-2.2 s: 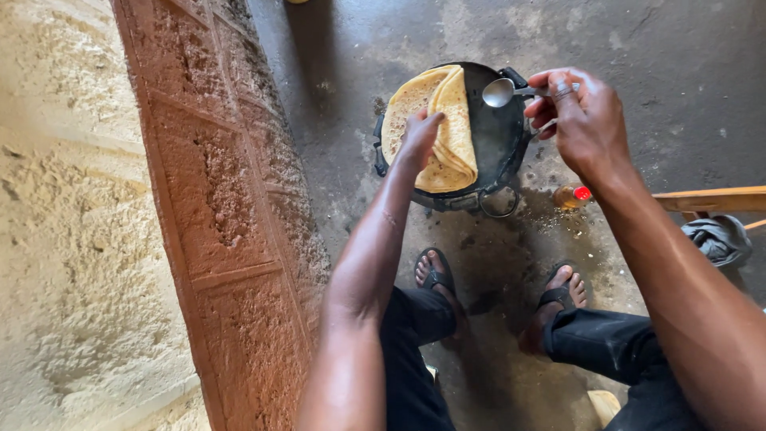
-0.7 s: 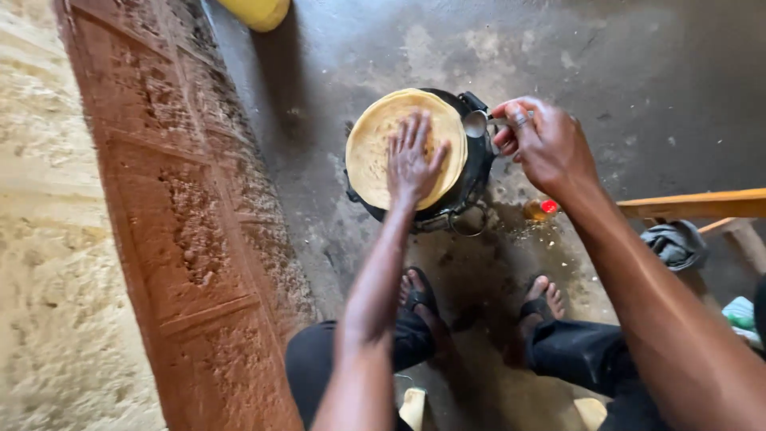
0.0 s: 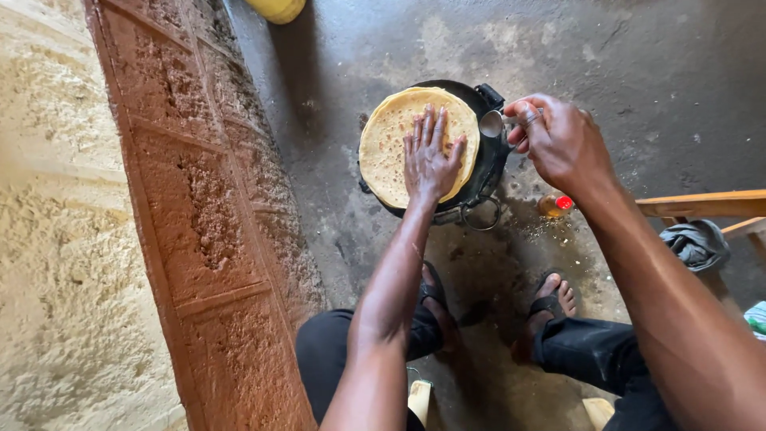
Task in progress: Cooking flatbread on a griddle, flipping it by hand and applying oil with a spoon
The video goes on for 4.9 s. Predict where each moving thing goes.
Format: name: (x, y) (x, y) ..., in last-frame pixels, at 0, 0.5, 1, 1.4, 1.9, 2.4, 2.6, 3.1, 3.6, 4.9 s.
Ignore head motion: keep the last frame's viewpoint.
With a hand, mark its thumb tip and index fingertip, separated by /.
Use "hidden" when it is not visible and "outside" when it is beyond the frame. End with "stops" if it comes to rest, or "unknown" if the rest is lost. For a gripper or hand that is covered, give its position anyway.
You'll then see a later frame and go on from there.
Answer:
stack of browned flatbreads: (419, 146) (425, 150) (425, 146) (418, 148) (420, 144) (435, 150) (445, 149) (451, 148) outside outside
metal spoon: (503, 122) (503, 129) (503, 132) (511, 135) (521, 138) (529, 141) (530, 134) (446, 177) hidden outside
left hand: (465, 140)/(443, 111) (470, 125)/(447, 101) (478, 151)/(468, 115) (464, 157)/(458, 120) (463, 138)/(447, 108) (455, 119)/(426, 107) (445, 121)/(434, 104) (447, 112)/(435, 91) (714, 123)/(703, 82) outside
right hand: (522, 104)/(508, 119) (522, 113)/(509, 122) (517, 114)/(506, 127) (515, 119)/(507, 133) (509, 151)/(499, 144) (547, 121)/(529, 135) (557, 116)/(533, 123) (420, 220)/(424, 207) outside outside

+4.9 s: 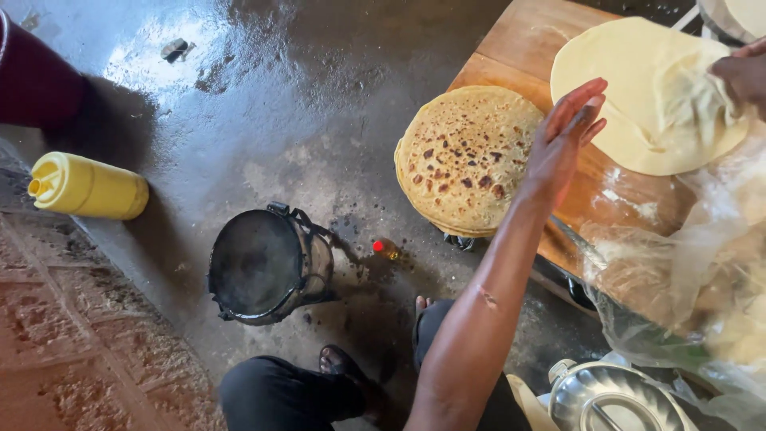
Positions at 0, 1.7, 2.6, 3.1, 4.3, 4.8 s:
round sheet of raw dough: (646, 96) (262, 241) (253, 243) (254, 245) (263, 236) (261, 243)
left hand: (598, 103)/(602, 83) (266, 230)/(251, 219) (262, 227)/(251, 221) (256, 223)/(248, 221) (288, 244)/(258, 228) (285, 253)/(256, 230)
right hand: (710, 53)/(727, 97) (263, 188)/(265, 188) (257, 190)/(260, 193) (262, 200)/(266, 201) (291, 241)/(290, 226) (290, 245)/(294, 234)

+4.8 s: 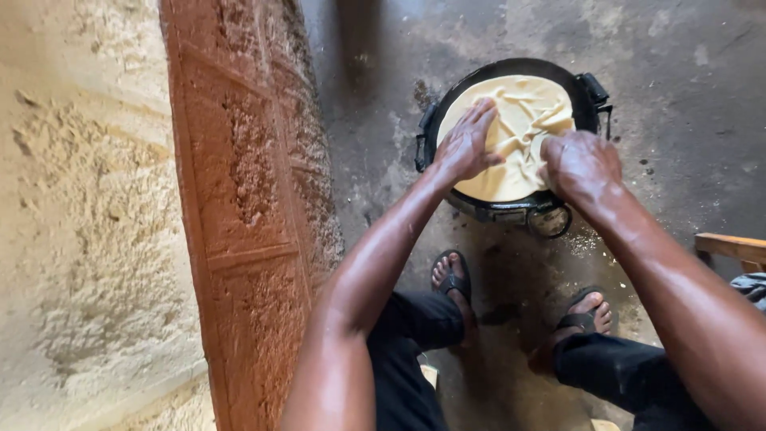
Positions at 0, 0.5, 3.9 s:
left hand: (506, 162)/(498, 109) (536, 170)/(545, 106) (384, 22)/(388, 18)
right hand: (539, 168)/(547, 156) (547, 177)/(563, 157) (564, 195)/(580, 157)

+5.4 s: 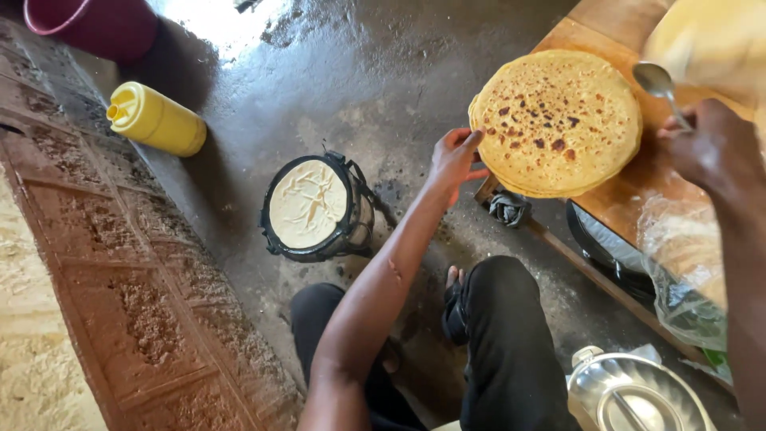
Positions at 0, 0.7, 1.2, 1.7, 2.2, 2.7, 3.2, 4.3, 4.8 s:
stack of browned flatbreads: (555, 122) (559, 136) (475, 134) (323, 184) (329, 191) (325, 190) (315, 190) (311, 196) (308, 209)
metal spoon: (668, 98) (627, 86) (439, 116) (313, 136) (323, 142) (330, 143) (320, 147) (350, 162) (405, 152)
left hand: (481, 130)/(483, 135) (497, 140)/(490, 131) (413, 154)/(415, 147) (293, 201)/(292, 197) (298, 203)/(289, 199) (297, 205)/(276, 191) (335, 180)/(315, 165) (297, 182)/(304, 178) (306, 192)/(310, 191)
right hand: (662, 135)/(669, 132) (601, 115)/(647, 135) (508, 105)/(517, 93) (332, 161)/(346, 160) (339, 166)/(349, 166) (357, 155)/(360, 161) (338, 145)/(329, 145) (358, 141)/(353, 155) (415, 107)/(408, 114)

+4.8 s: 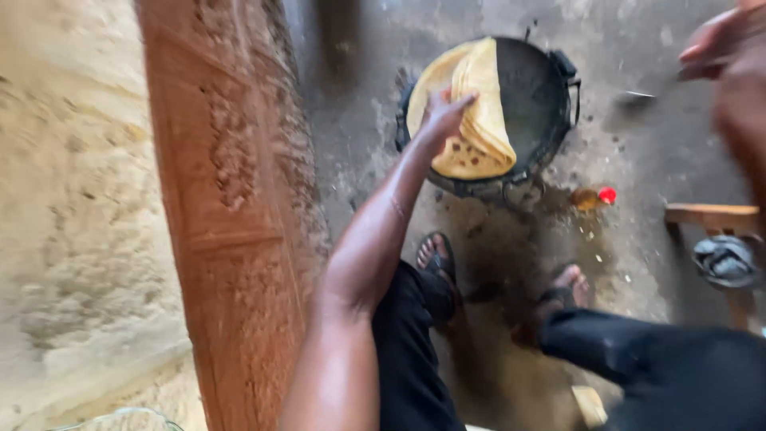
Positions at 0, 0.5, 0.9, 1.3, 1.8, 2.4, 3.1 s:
stack of browned flatbreads: (462, 110) (460, 110) (460, 108) (468, 106) (472, 106) (486, 99) (479, 102)
metal spoon: (642, 98) hidden hidden hidden outside (738, 69) (698, 87)
oil bottle with red cap: (592, 198) (592, 198) (605, 163) (642, 101) (604, 109) (619, 56) (608, 44)
left hand: (477, 88)/(476, 87) (477, 87)/(476, 82) (478, 88)/(476, 84) (498, 89)/(498, 82) (495, 91)/(498, 81) (543, 77)/(529, 70) (535, 107)/(526, 64)
right hand: (731, 37)/(701, 42) (589, 206)/(618, 175) (582, 168)/(609, 170) (621, 123)/(672, 111) (614, 131)/(656, 85) (576, 91)/(640, 44) (556, 94)/(601, 49)

